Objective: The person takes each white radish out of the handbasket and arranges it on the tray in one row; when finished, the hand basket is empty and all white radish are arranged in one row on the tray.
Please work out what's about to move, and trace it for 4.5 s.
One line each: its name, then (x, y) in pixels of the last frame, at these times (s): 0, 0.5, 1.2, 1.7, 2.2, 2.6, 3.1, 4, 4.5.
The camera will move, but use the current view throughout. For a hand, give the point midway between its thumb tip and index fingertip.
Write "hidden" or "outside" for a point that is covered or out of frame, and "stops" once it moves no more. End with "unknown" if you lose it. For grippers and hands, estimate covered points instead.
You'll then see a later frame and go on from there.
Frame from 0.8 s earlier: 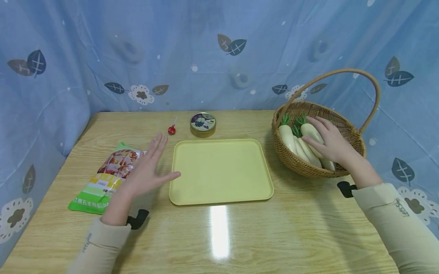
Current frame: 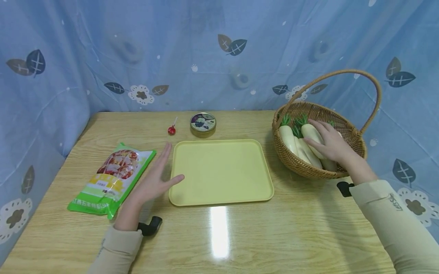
slender white radish with green leaves: (312, 139) (312, 139) (312, 139) (311, 140) (311, 140) (316, 138) (316, 136) (310, 144) (309, 148)
left hand: (176, 160) (180, 167) (184, 177) unknown
right hand: (309, 129) (307, 130) (307, 131) (309, 131) (307, 132) (314, 128) (319, 123) (312, 131) (309, 136)

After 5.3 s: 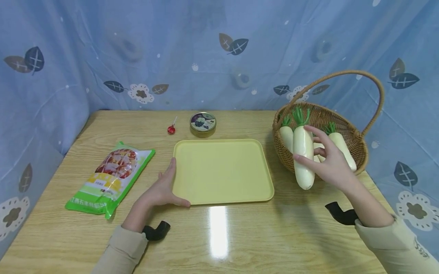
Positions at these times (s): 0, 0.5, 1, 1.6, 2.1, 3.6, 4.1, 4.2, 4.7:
slender white radish with green leaves: (303, 155) (296, 158) (284, 159) (271, 160) (259, 163) (224, 168) (215, 170) (212, 171) (205, 172)
right hand: (303, 141) (295, 145) (282, 148) (269, 150) (255, 153) (219, 160) (210, 162) (207, 163) (200, 163)

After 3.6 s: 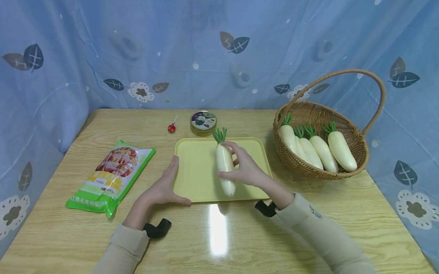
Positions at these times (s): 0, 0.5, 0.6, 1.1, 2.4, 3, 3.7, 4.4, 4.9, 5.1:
slender white radish with green leaves: (225, 167) (216, 169) (213, 170) (206, 170) (183, 174) stops
right hand: (220, 159) (211, 161) (208, 162) (201, 162) (177, 169) (175, 169) (183, 165) (199, 163) (212, 159) (218, 160)

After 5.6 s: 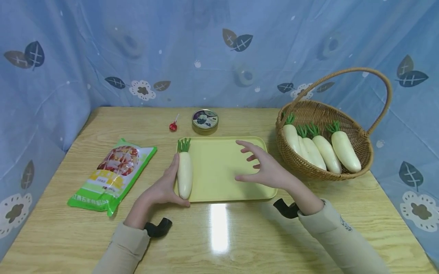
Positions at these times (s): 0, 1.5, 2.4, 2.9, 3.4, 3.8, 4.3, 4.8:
right hand: (237, 159) (272, 152) (297, 145) (314, 143) (328, 139) (339, 137) (341, 136) (337, 140)

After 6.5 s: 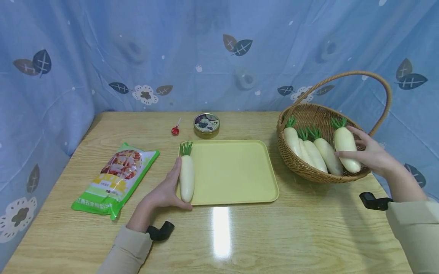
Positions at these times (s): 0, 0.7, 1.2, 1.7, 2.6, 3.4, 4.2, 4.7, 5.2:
plump white radish with green leaves: (347, 148) (341, 148) (332, 154) (327, 160) (308, 165) (273, 159) (242, 166) (231, 167) (221, 168)
right hand: (345, 138) (342, 136) (335, 143) (326, 151) (308, 155) (272, 151) (240, 160) (229, 161) (220, 164)

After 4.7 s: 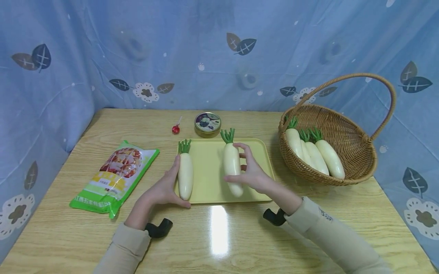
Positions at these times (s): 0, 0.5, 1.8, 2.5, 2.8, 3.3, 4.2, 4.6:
plump white radish with green leaves: (233, 167) (222, 169) (203, 176) stops
right hand: (230, 161) (221, 164) (199, 170) (197, 172) (197, 172) (199, 171) (206, 170) (217, 168)

